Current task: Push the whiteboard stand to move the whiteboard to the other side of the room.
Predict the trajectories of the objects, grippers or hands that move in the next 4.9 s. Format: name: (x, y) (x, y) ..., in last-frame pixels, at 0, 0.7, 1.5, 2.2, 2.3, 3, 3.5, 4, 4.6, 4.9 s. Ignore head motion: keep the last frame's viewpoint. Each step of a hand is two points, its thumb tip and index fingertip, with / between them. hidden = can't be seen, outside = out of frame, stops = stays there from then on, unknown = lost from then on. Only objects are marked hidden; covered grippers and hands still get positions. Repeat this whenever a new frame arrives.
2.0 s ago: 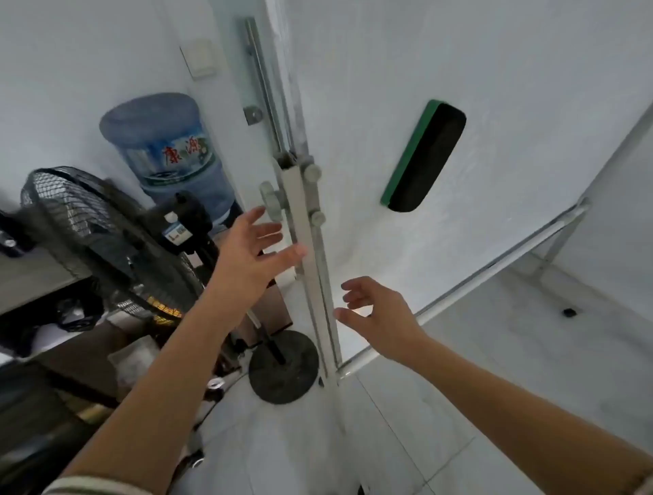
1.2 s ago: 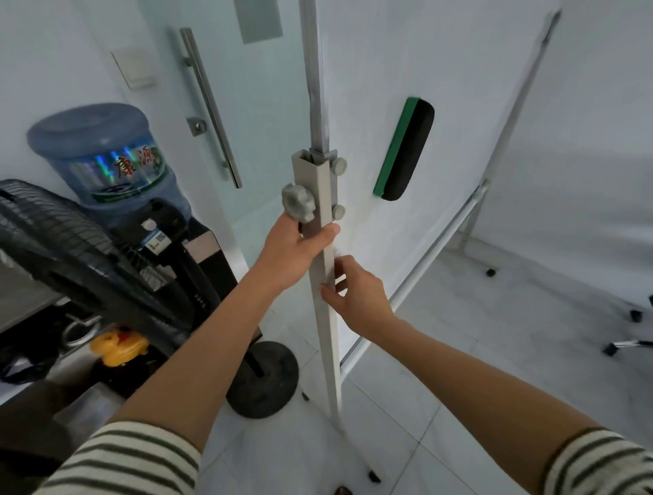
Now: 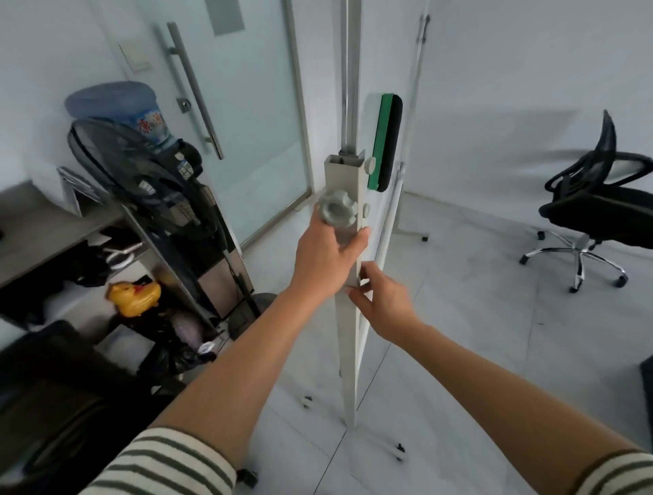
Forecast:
whiteboard on wheeled stand: (386, 143) (453, 320) hidden hidden hidden hidden hidden outside stops
left hand: (370, 227)/(348, 220) outside unknown
right hand: (348, 288)/(357, 281) outside unknown

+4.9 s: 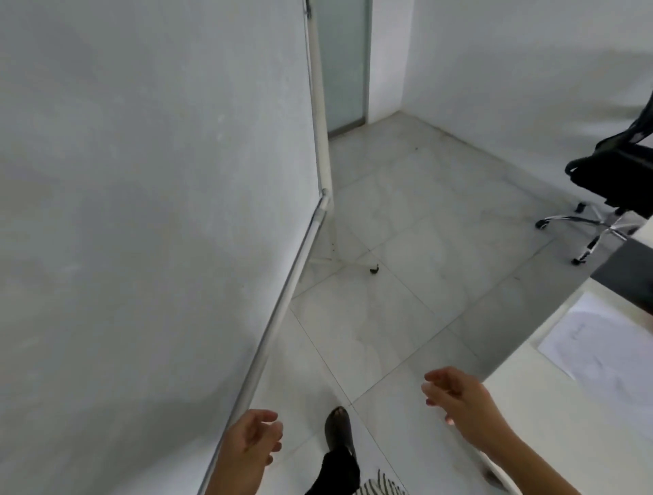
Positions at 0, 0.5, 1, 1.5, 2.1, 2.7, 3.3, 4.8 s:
whiteboard on wheeled stand: (163, 194) (163, 194) (163, 194) (163, 194) (163, 194) (130, 193) (109, 319) hidden
left hand: (279, 429)/(281, 427) (351, 186)/(348, 189) (371, 124)/(373, 121) (347, 108)/(347, 103) (314, 18)/(307, 17) (296, 20)/(296, 10) (236, 50)/(233, 43) outside
right hand: (425, 388)/(425, 384) (448, 231)/(449, 227) (456, 117)/(456, 115) (394, 83)/(393, 83) (333, 70)/(330, 71) (315, 80)/(298, 83) (271, 116)/(249, 123) (70, 472)/outside

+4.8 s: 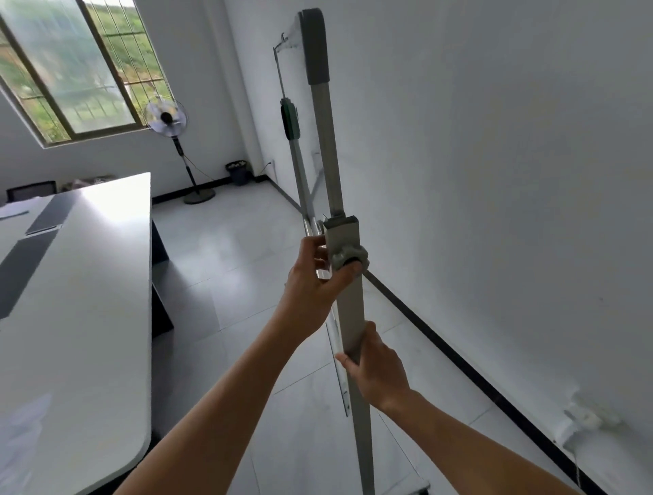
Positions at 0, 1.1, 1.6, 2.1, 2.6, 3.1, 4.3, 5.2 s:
whiteboard on wheeled stand: (318, 179) (291, 114) (275, 106) (259, 101) (244, 97) (230, 95) (227, 91) (229, 134)
left hand: (356, 262)/(336, 242) (317, 138)/(309, 133) (299, 123)/(292, 120) (282, 113)/(275, 110) (263, 107)/(258, 105) (250, 103)/(244, 101) (251, 94)/(246, 95) (243, 119)/(243, 120)
right hand: (332, 351)/(354, 325) (310, 196)/(321, 190) (295, 172)/(303, 167) (280, 155)/(287, 151) (264, 143)/(269, 140) (250, 136)/(255, 133) (251, 122)/(255, 121) (254, 133)/(256, 136)

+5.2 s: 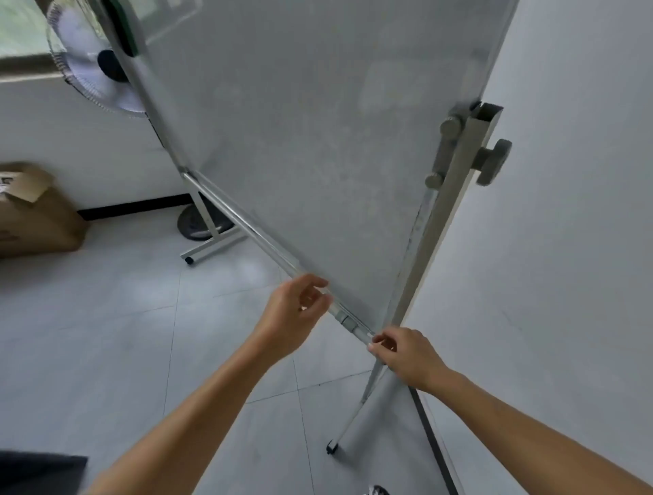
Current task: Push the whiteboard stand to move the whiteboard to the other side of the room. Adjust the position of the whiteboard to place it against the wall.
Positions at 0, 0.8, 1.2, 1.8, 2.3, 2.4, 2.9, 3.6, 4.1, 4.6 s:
whiteboard on wheeled stand: (286, 112) (286, 112) (286, 112) (286, 112) (280, 85) (276, 77) (226, 118) (84, 108) (43, 119) (43, 119)
left hand: (330, 294)/(330, 287) (22, 350)/(25, 346) (41, 267)/(42, 265) (50, 127)/(51, 126) (94, 24)/(108, 20) (96, 26)/(105, 21) (50, 49)/(61, 39) outside outside outside
right hand: (368, 343)/(373, 345) (165, 280)/(167, 280) (158, 219)/(158, 219) (127, 137)/(126, 135) (127, 101)/(136, 99) (119, 88)/(130, 86) (78, 97)/(87, 96) outside outside outside

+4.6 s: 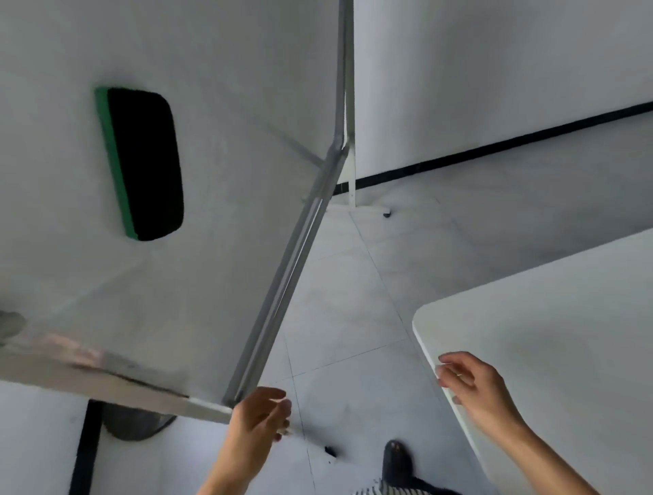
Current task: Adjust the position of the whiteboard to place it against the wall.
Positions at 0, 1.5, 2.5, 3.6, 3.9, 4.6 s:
whiteboard on wheeled stand: (230, 143) (230, 143) (230, 143) (190, 122) (142, 164) outside
left hand: (288, 406)/(287, 404) (391, 67)/(387, 70) outside outside outside (123, 30)/(109, 27)
right hand: (437, 375)/(436, 367) (442, 84)/(441, 82) (356, 33)/(339, 28) (312, 56)/(293, 61) (278, 69)/(263, 74) (174, 110)/(158, 114)

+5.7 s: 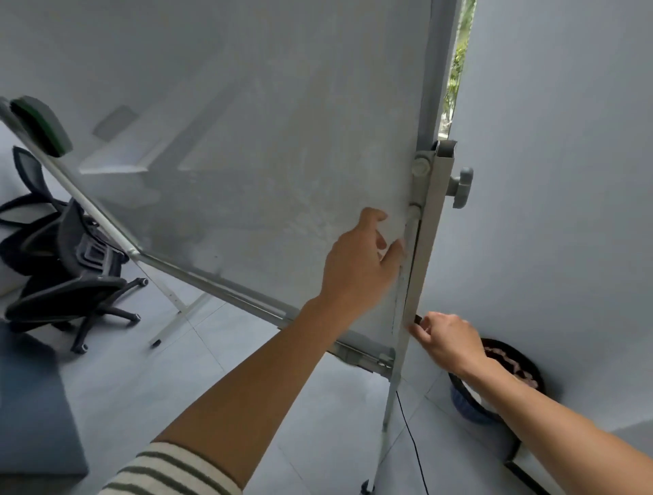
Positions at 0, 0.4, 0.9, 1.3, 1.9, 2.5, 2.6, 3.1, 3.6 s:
whiteboard on wheeled stand: (240, 153) (268, 169) (268, 169) (268, 169) (268, 169) (105, 125) (115, 121) (141, 97) (129, 80)
left hand: (403, 237)/(386, 217) (182, 381)/(180, 375) outside outside outside/(6, 162) (54, 123)/(78, 130) (63, 119)/(92, 127) (109, 96)/(131, 105) (116, 99)/(135, 108)
right hand: (405, 320)/(422, 334) (287, 378)/(290, 374) (145, 349)/(143, 344) (107, 270)/(105, 265) (84, 223)/(84, 218) (108, 207)/(108, 203) (117, 202)/(118, 198) (156, 180)/(157, 176) (146, 164)/(148, 161)

